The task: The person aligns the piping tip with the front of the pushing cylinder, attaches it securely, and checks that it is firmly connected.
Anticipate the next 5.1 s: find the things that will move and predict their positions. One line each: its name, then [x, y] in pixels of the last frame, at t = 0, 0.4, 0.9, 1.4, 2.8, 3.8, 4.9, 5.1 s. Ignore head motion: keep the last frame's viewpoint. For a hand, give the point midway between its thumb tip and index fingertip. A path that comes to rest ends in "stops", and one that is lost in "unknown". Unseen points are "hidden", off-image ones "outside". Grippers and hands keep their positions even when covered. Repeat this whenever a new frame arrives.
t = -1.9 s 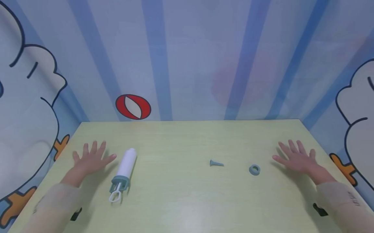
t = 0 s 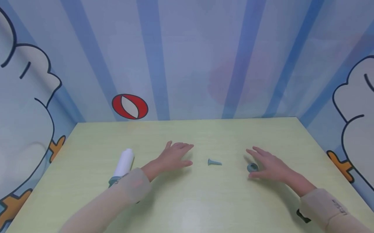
slender teal piping tip: [214, 162] [214, 162] [214, 162] [214, 162] [212, 159] [210, 156] [216, 157] [217, 157]
teal coupler ring: [252, 168] [252, 168] [252, 168] [253, 167] [250, 160] [229, 154] [218, 156] [217, 156]
left hand: [192, 151] [199, 154] [204, 157] [209, 158] [205, 153] [203, 152] [209, 154] [210, 155]
right hand: [242, 159] [244, 160] [246, 161] [247, 163] [245, 157] [227, 151] [215, 153] [214, 153]

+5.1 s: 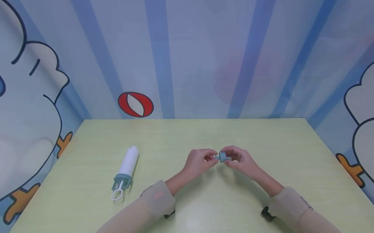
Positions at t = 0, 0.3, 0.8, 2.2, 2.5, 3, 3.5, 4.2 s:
slender teal piping tip: [222, 157] [225, 159] [226, 159] [226, 157] [227, 155] [229, 154] stops
left hand: [215, 154] [216, 155] [215, 155] [200, 153] [188, 150] [167, 151] [147, 148] [138, 152]

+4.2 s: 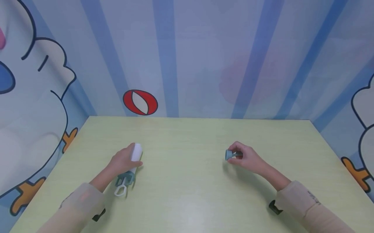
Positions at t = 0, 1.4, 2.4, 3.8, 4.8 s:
white piping cylinder with plunger: [131, 166] [166, 167] [184, 169] stops
slender teal piping tip: [234, 155] [229, 155] [220, 161] stops
teal coupler ring: [228, 155] [223, 156] [214, 162] stops
left hand: [141, 150] [178, 159] [195, 163] stops
right hand: [224, 153] [219, 154] [210, 161] stops

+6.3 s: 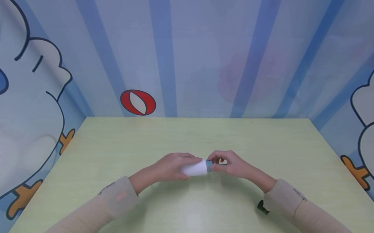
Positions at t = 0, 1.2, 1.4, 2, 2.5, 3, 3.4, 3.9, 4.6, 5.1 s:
white piping cylinder with plunger: [183, 171] [183, 169] [182, 170] [184, 172] [180, 170] [169, 155] [163, 146] [159, 141] stops
slender teal piping tip: [217, 164] [217, 163] [217, 163] [217, 165] [213, 163] [198, 150] [189, 143] [182, 139] stops
teal coupler ring: [209, 166] [210, 164] [209, 164] [210, 166] [206, 165] [192, 151] [184, 144] [177, 139] stops
left hand: [194, 165] [194, 164] [194, 164] [195, 166] [191, 165] [178, 151] [172, 144] [167, 139] stops
right hand: [207, 161] [207, 154] [206, 161] [206, 163] [202, 161] [190, 149] [183, 143] [176, 138] stops

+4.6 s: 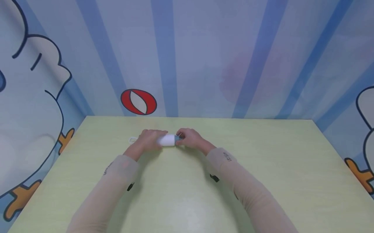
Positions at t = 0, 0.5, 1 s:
right hand: [176, 138] [179, 137] [187, 135]

